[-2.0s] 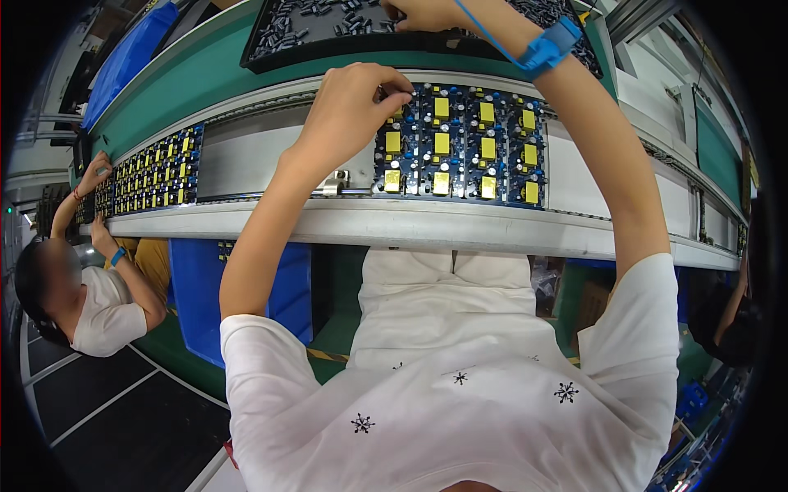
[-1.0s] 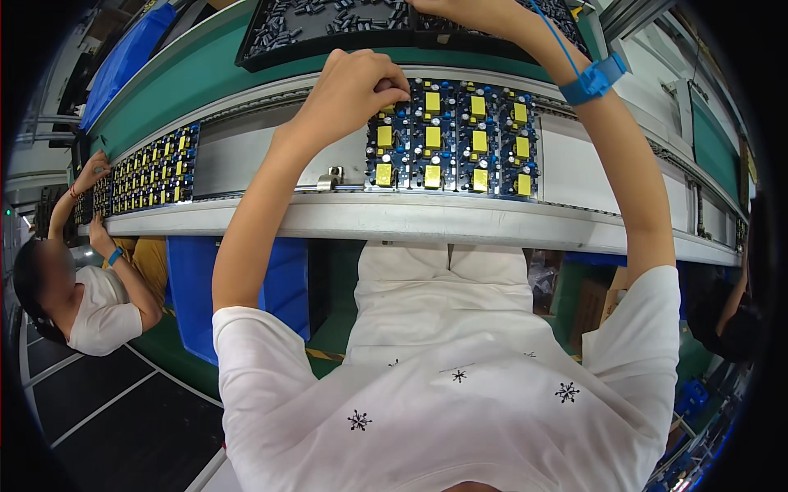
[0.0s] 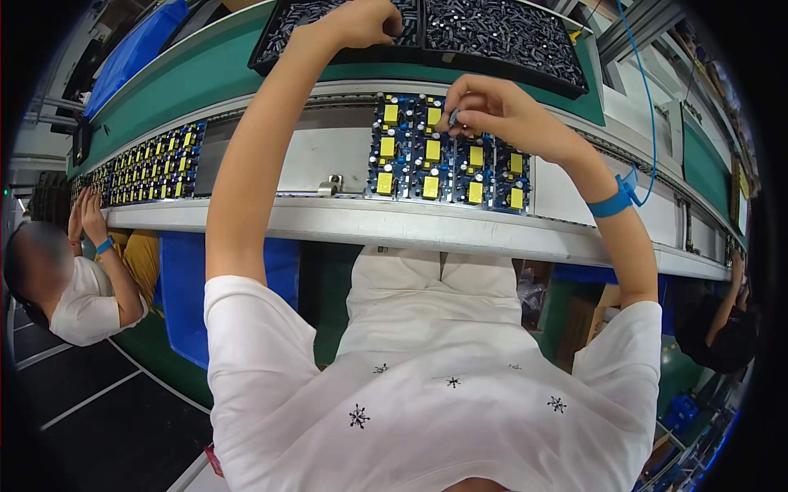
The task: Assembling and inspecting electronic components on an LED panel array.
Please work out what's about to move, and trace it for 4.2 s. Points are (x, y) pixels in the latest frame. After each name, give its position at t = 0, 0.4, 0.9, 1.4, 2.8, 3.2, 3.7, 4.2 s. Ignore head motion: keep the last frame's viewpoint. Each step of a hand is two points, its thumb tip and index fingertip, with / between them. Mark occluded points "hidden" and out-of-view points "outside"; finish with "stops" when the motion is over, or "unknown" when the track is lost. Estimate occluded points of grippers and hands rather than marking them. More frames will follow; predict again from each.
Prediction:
small black capacitor: (453, 118) (455, 147) (452, 149) hidden hidden hidden hidden hidden
small black capacitor: hidden hidden hidden (374, 139) (410, 144) (412, 147) hidden hidden
small black capacitor: hidden hidden hidden hidden (519, 119) (505, 128) (465, 143) (453, 175)
left hand: (387, 43)/(389, 35) (391, 39)/(394, 32) (375, 40)/(372, 32) (368, 139)/(377, 126) (399, 141)/(403, 141) (403, 146)/(405, 143) (372, 30)/(372, 23) (379, 35)/(374, 29)
right hand: (456, 117)/(448, 115) (461, 137)/(461, 135) (458, 149)/(457, 139) (457, 137)/(456, 126) (520, 130)/(516, 116) (505, 139)/(500, 127) (472, 152)/(469, 141) (465, 180)/(460, 169)

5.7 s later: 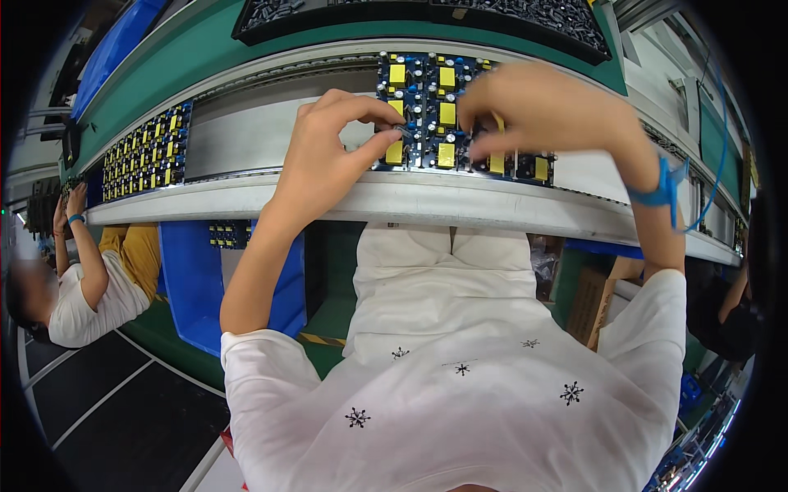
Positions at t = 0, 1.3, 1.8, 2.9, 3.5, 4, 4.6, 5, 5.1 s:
blue circuit board panel with yellow transformers: (468, 116) (468, 116) (468, 116) (472, 117) (483, 110) stops
small black capacitor: (400, 128) (421, 140) hidden hidden hidden hidden hidden hidden hidden
small black capacitor: hidden hidden hidden (553, 183) (565, 121) (539, 93) (535, 92) (532, 95) hidden
small black capacitor: hidden hidden hidden hidden hidden hidden (482, 26) (460, 35) (454, 35)
left hand: (393, 138)/(394, 127) (406, 144)/(423, 130) (409, 147)/(410, 139) outside outside (479, 17)/(490, 7) (480, 30)/(481, 18) (457, 34)/(459, 28) (452, 35)/(450, 31)
right hand: (474, 128)/(473, 111) outside (525, 28)/(520, 22) (567, 190)/(555, 180) (572, 132)/(564, 119) (547, 96)/(541, 87) (539, 99)/(534, 84) (538, 99)/(535, 87) (535, 88)/(532, 76)

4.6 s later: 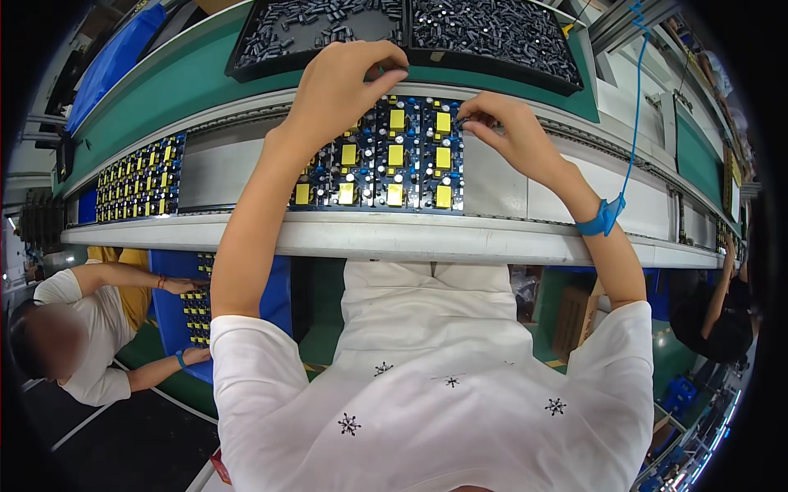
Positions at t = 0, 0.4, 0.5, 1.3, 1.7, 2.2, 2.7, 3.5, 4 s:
small black capacitor: (401, 69) (387, 79) (382, 80) hidden hidden hidden hidden hidden hidden
small black capacitor: hidden hidden hidden hidden hidden (479, 95) (461, 113) (451, 152) (443, 154)
small black capacitor: hidden hidden hidden hidden hidden hidden hidden (346, 27) (367, 116)
left hand: (400, 73)/(401, 61) (383, 79)/(387, 72) (378, 81)/(379, 76) (405, 116)/(397, 110) (402, 115)/(395, 111) (400, 115)/(397, 110) (401, 115)/(398, 103) (341, 32)/(341, 26) (369, 125)/(370, 104)
right hand: (469, 127)/(462, 113) (464, 127)/(460, 117) (460, 118)/(456, 106) (367, 37)/(362, 31) (395, 28)/(388, 18) (485, 103)/(474, 93) (476, 113)/(464, 107) (462, 156)/(454, 145) (454, 158)/(449, 143)

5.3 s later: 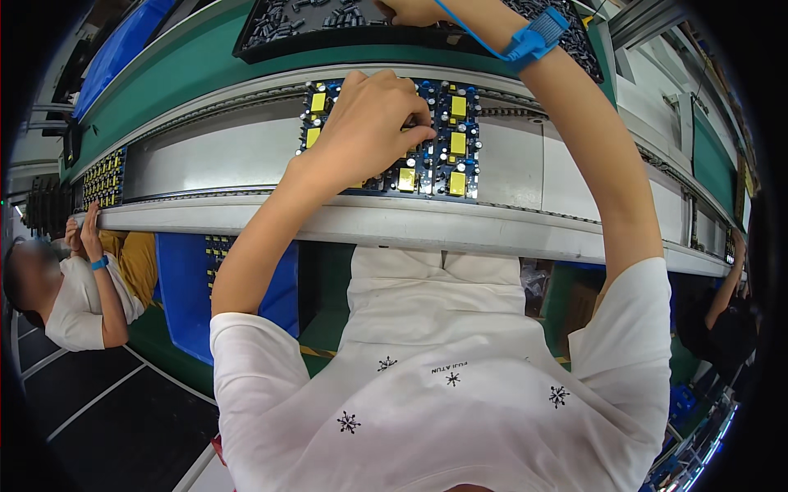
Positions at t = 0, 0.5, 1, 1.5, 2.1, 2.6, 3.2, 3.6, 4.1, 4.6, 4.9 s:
blue circuit board panel with yellow transformers: (385, 138) (385, 138) (385, 138) (385, 138) (385, 138) (385, 138) (385, 138) (385, 138) (400, 124) (353, 127) (276, 141)
small black capacitor: hidden hidden (517, 125) (498, 168) (482, 182) (477, 182) hidden hidden hidden hidden hidden
small black capacitor: hidden hidden hidden hidden (400, 140) (415, 148) (435, 174) hidden hidden hidden hidden
left hand: (428, 133)/(419, 128) (432, 140)/(426, 132) (363, 11)/(356, 6) (381, 6)/outside (398, 148)/(398, 132) (408, 155)/(409, 141) (424, 172)/(428, 169) (428, 173)/(431, 168) (458, 335)/(506, 365) outside outside
right hand: (397, 22)/(401, 13) (402, 10)/outside (521, 133)/(514, 124) (507, 173)/(503, 161) (490, 186)/(495, 169) (480, 192)/(479, 164) (514, 198)/(512, 160) (519, 200)/(516, 168) (499, 156)/(494, 153) (453, 140)/(454, 136) (371, 131)/(374, 127)

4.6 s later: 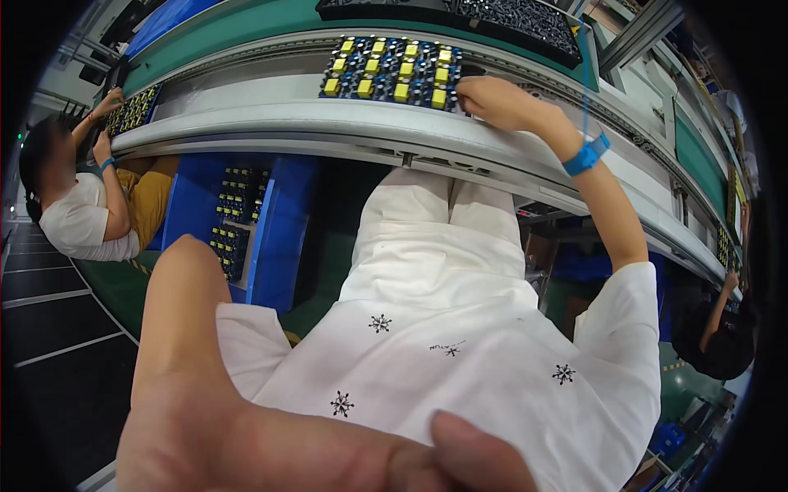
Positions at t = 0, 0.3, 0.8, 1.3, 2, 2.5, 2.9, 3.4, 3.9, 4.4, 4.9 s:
blue circuit board panel with yellow transformers: (388, 69) (324, 71) (231, 78) (187, 89) (180, 89) (179, 78) (179, 78) (185, 87) (168, 95) (159, 102) (166, 100)
left hand: (331, 388)/(366, 469) (272, 491)/outside (188, 416)/outside (147, 359)/(170, 424) (178, 331)/(186, 382) outside/(328, 464) (275, 82)/(276, 81) (238, 88)/(234, 96) (215, 90)/(214, 97) (219, 69)/(217, 74) outside
right hand: (466, 103)/(467, 102) (399, 90)/(401, 91) (289, 86)/(300, 82) (236, 96)/(245, 92) (239, 72)/(238, 68) (283, 41)/(281, 41) (334, 36)/(331, 38) (374, 45)/(366, 46) (431, 52)/(422, 52) (550, 21)/(542, 16) (572, 36)/(566, 32)

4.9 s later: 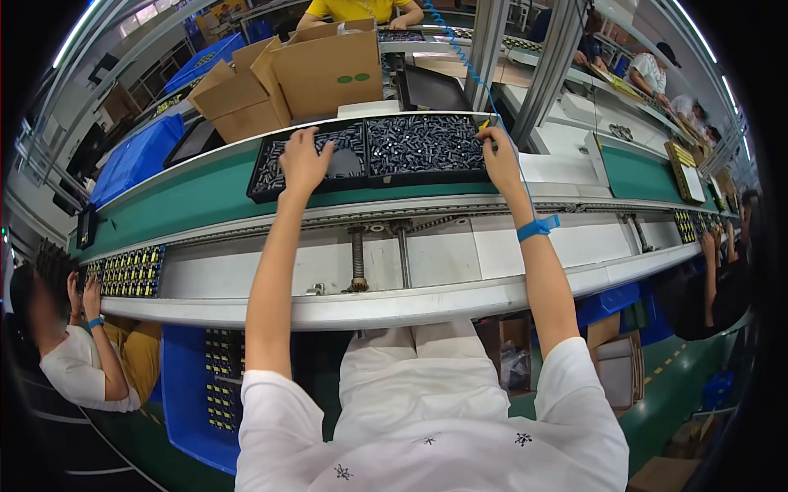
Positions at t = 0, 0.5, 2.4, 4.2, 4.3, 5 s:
blue circuit board panel with yellow transformers: (686, 226) (686, 226) hidden (675, 228) (668, 226) (628, 224)
left hand: (326, 145)/(311, 131) (342, 154)/(315, 140) (293, 151)/(286, 138) (305, 167)/(293, 147) (311, 165)/(297, 146) (321, 154)/(320, 143)
right hand: (486, 137)/(479, 135) (474, 139)/(470, 132) (525, 365)/(525, 363) (677, 236)/(686, 242) (669, 238)/(678, 242) (617, 252)/(628, 250)

